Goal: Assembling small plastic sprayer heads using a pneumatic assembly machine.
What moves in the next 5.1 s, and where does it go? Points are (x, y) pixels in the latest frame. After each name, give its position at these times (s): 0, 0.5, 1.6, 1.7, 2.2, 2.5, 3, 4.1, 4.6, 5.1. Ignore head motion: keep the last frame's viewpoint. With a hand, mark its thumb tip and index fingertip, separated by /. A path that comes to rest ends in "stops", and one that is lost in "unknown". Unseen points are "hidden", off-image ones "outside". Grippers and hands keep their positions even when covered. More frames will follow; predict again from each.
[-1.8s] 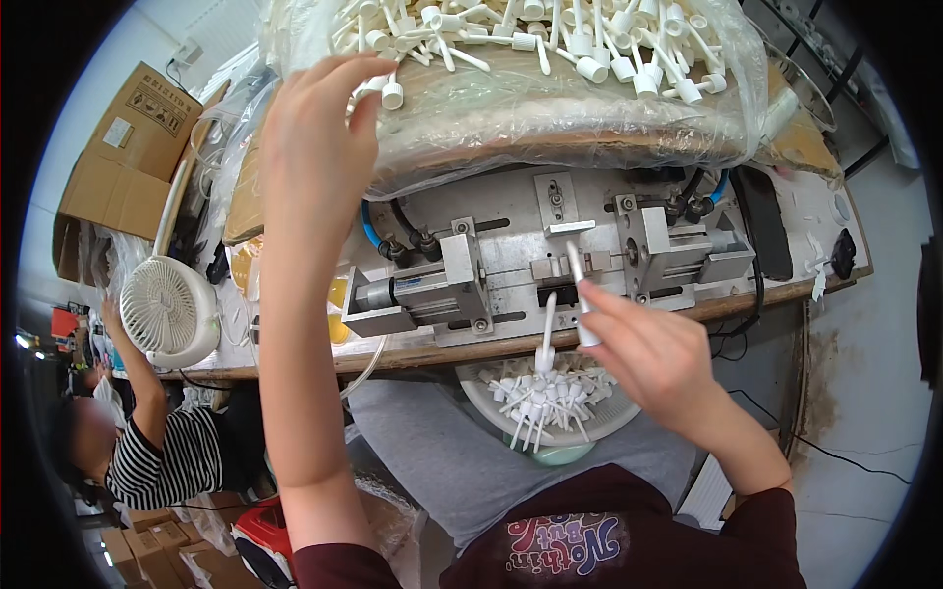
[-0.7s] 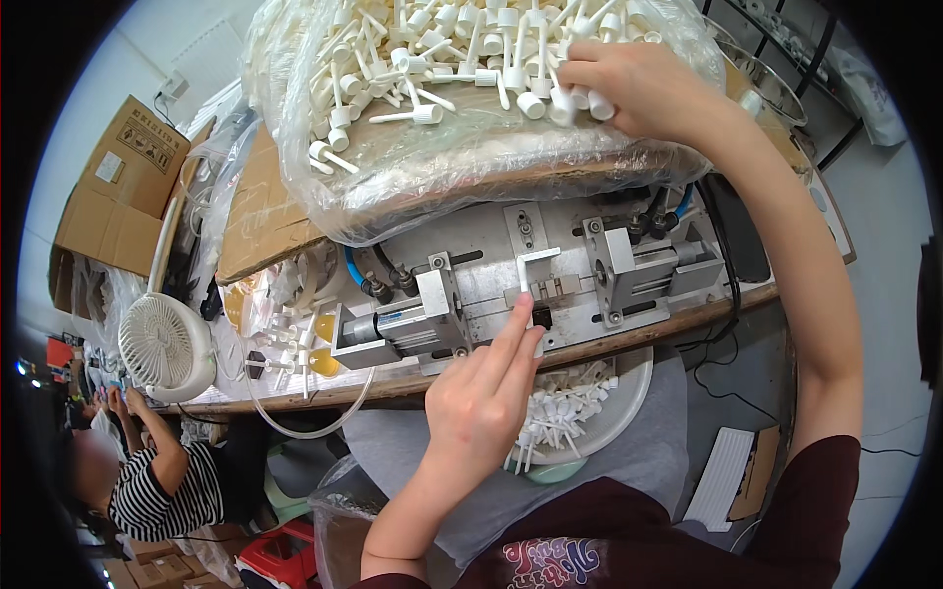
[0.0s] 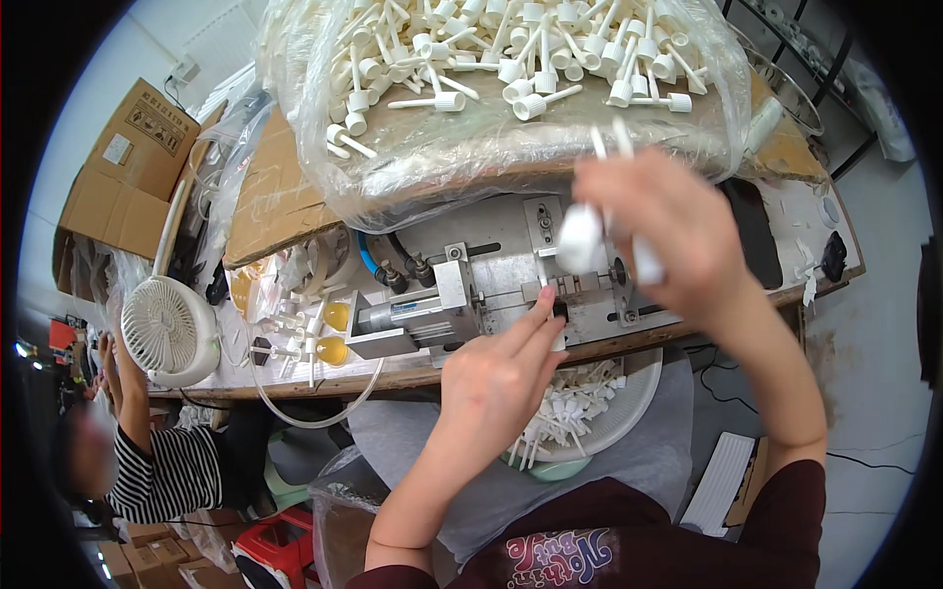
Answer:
white plastic sprayer head: (585, 221) (634, 290) hidden hidden hidden (380, 428) (428, 441) (586, 418) (603, 414) (598, 415)
white plastic sprayer head: (639, 228) (657, 324) hidden hidden hidden hidden (474, 448) (618, 435) (635, 435) (632, 438)
left hand: (561, 363)/(558, 323) (554, 366)/(558, 334) (498, 478)/(459, 457) (492, 467)/(463, 448) (491, 464)/(468, 442) (492, 465)/(469, 443) (509, 455)/(486, 435) (564, 417)/(561, 400) (566, 382)/(567, 369) (600, 448)/(583, 409)
right hand: (602, 224)/(592, 190) (621, 325)/(619, 285) (404, 352)/(395, 313) (364, 389)/(349, 347) (346, 464)/(326, 460) (380, 433)/(358, 429) (438, 445)/(417, 441) (581, 429)/(589, 400) (601, 421)/(606, 403) (598, 422)/(607, 402)

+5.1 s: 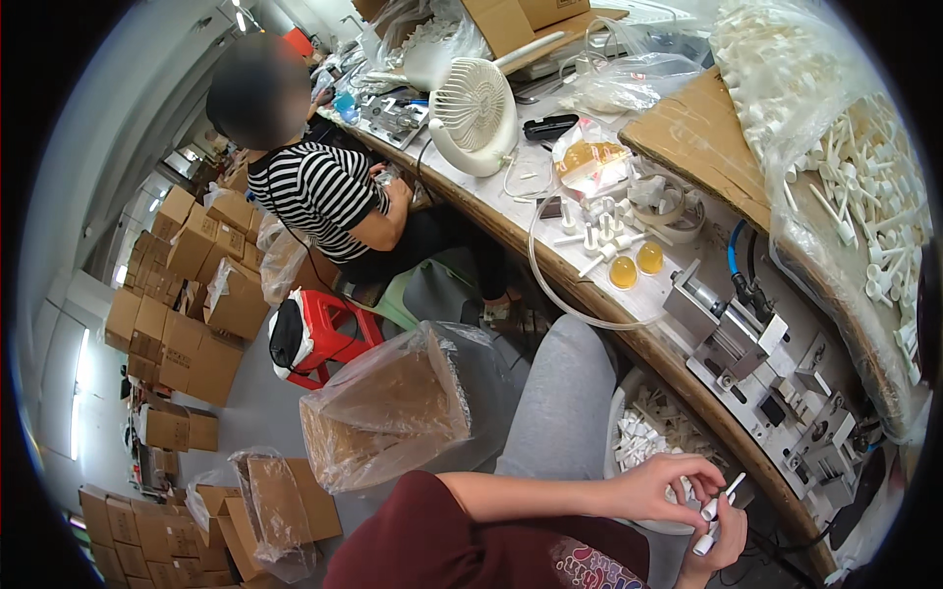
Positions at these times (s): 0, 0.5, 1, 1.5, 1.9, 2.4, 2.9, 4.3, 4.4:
white plastic sprayer head: (719, 501) (734, 476) (753, 444) (779, 401) (782, 397) (781, 397) hidden hidden hidden
white plastic sprayer head: (709, 537) (725, 529) (765, 509) (759, 500) (756, 490) (774, 464) (780, 398) hidden hidden
white basin of plastic parts: (663, 446) (663, 446) (663, 446) (663, 446) (663, 446) (663, 446) (666, 455) (706, 419) (714, 419)
left hand: (696, 522)/(715, 488) (707, 508)/(731, 481) (720, 482)/(737, 458) (740, 442)/(764, 427) (746, 438)/(768, 423) (749, 436)/(768, 422) (638, 507)/(649, 502) (666, 469)/(661, 465) (672, 462)/(669, 458)
right hand: (704, 506)/(723, 499) (708, 504)/(747, 491) (740, 509)/(765, 498) (718, 506)/(751, 503) (715, 500)/(748, 495) (744, 481)/(774, 473) (753, 445)/(771, 418) (652, 508)/(658, 498) (660, 487)/(661, 479)

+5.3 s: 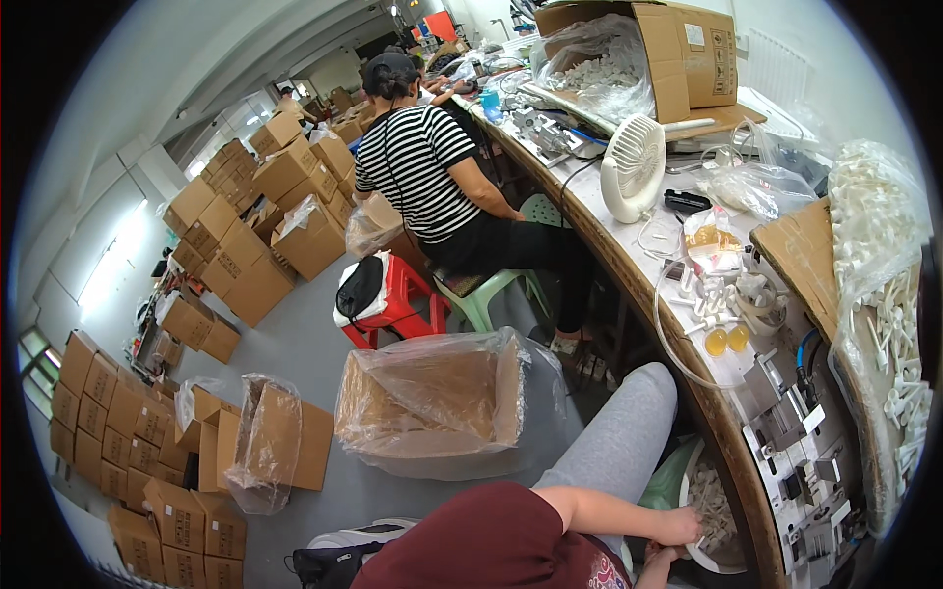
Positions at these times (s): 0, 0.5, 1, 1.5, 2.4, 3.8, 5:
white basin of plastic parts: (718, 507) (716, 510) (721, 499) (721, 499) (715, 505) (706, 516) (701, 524)
left hand: (679, 543)/(679, 538) (678, 542)/(680, 539) (681, 535)/(687, 533) (679, 538)/(684, 535) (678, 533)/(682, 530) (668, 540)/(668, 534) (724, 485)/(731, 476)
right hand: (661, 521)/(656, 524) (620, 531)/(627, 527) (629, 547)/(625, 554) (615, 546)/(617, 551) (618, 543)/(643, 529) (628, 550)/(634, 543) (650, 540)/(651, 535)

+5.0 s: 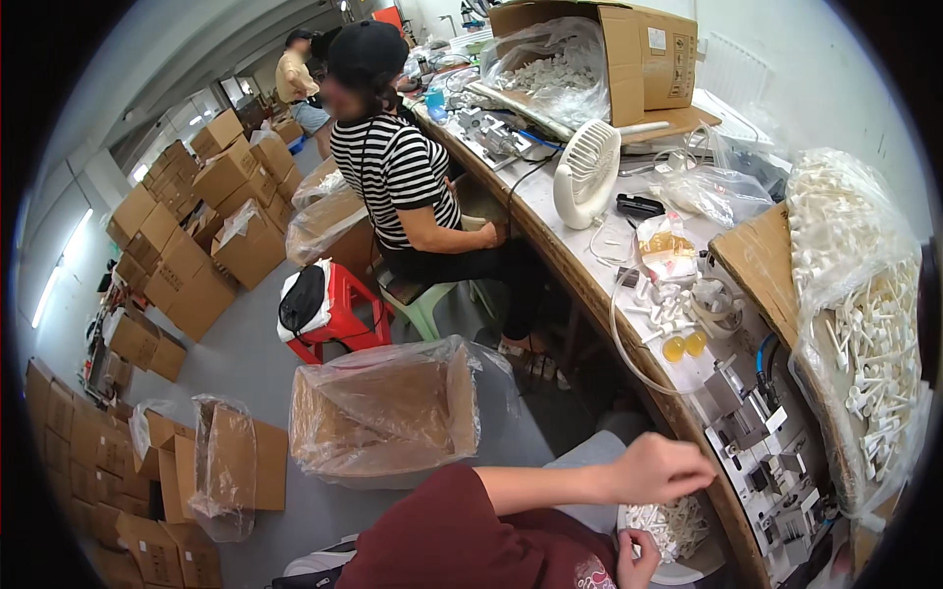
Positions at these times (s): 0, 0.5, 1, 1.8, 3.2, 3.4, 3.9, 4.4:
white plastic sprayer head: hidden hidden hidden hidden (875, 420) (830, 460) (758, 514) (766, 522)
white plastic sprayer head: hidden hidden hidden hidden (875, 449) (829, 493) (748, 547) (750, 568)
left hand: (695, 486)/(701, 478) outside outside (713, 547)/(750, 525) (705, 523)/(736, 493) (738, 499)/(763, 463) (740, 530)/(768, 499) (736, 544)/(764, 524)
right hand: (624, 536)/(625, 531) (602, 544)/(607, 538) (597, 538)/(601, 533) (861, 412)/(861, 386) (871, 432)/(881, 415) (832, 471)/(844, 449) (748, 530)/(766, 505) (750, 546)/(770, 530)

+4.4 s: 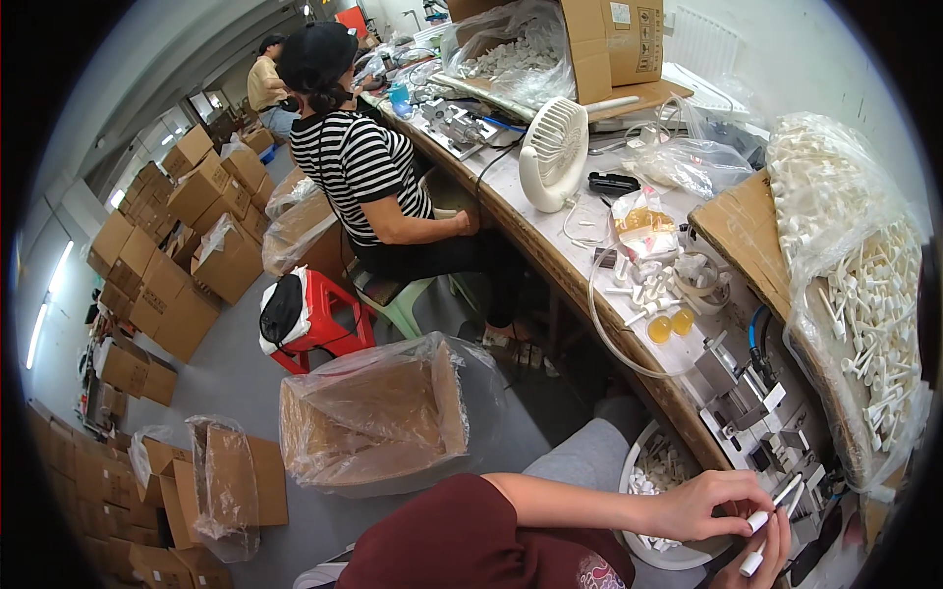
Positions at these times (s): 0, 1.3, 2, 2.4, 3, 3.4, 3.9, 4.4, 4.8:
white plastic sprayer head: (771, 507) (766, 478) stops
white plastic sprayer head: (757, 555) (775, 546) stops
left hand: (740, 531)/(769, 509) (738, 506)/(757, 487) stops
right hand: (756, 532)/(776, 514) (774, 539)/(784, 527) (773, 541)/(784, 528) (775, 543)/(785, 530) (776, 542)/(787, 526) (775, 542)/(785, 526) (774, 541)/(784, 527) (778, 537)/(790, 529) (771, 541)/(781, 540)

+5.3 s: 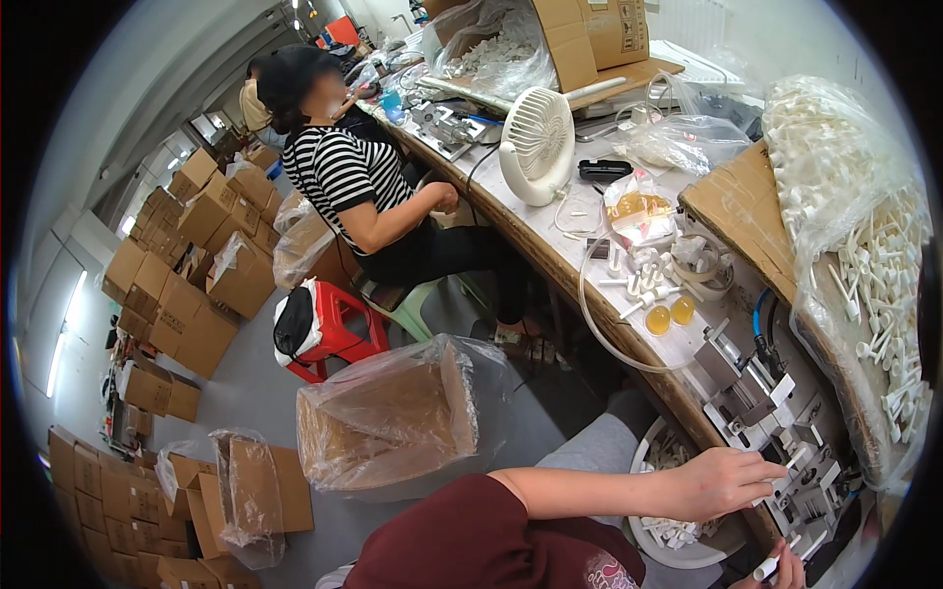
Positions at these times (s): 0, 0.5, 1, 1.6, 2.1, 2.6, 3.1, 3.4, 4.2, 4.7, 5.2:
white plastic sprayer head: (778, 476) (783, 462) (782, 451) (779, 442) (780, 452) hidden hidden hidden hidden hidden hidden
white plastic sprayer head: (775, 561) (763, 566) (749, 565) (749, 553) (755, 536) (770, 458) (779, 442) (782, 440) hidden hidden hidden
white plastic sprayer head: hidden (793, 555) (781, 552) (782, 540) (787, 532) (799, 528) (783, 516) (783, 492) (776, 446) (714, 496) hidden
left hand: (748, 505)/(765, 488) (745, 495)/(762, 482) (743, 479)/(764, 470) (744, 476)/(764, 465) (739, 512)/(766, 489) (742, 483)/(764, 473) (746, 478)/(765, 466) (745, 479)/(765, 467) (646, 560)/(671, 543) (619, 533)/(646, 516) (631, 512)/(629, 509)
right hand: (783, 543)/(789, 546) (767, 549)/(778, 554) (749, 544)/(765, 550) (748, 534)/(765, 537) (753, 528)/(772, 524) (766, 521)/(794, 513) (755, 522)/(787, 516) (756, 511)/(781, 499) (749, 482)/(760, 474) (693, 517)/(710, 507) (664, 526)/(683, 510)

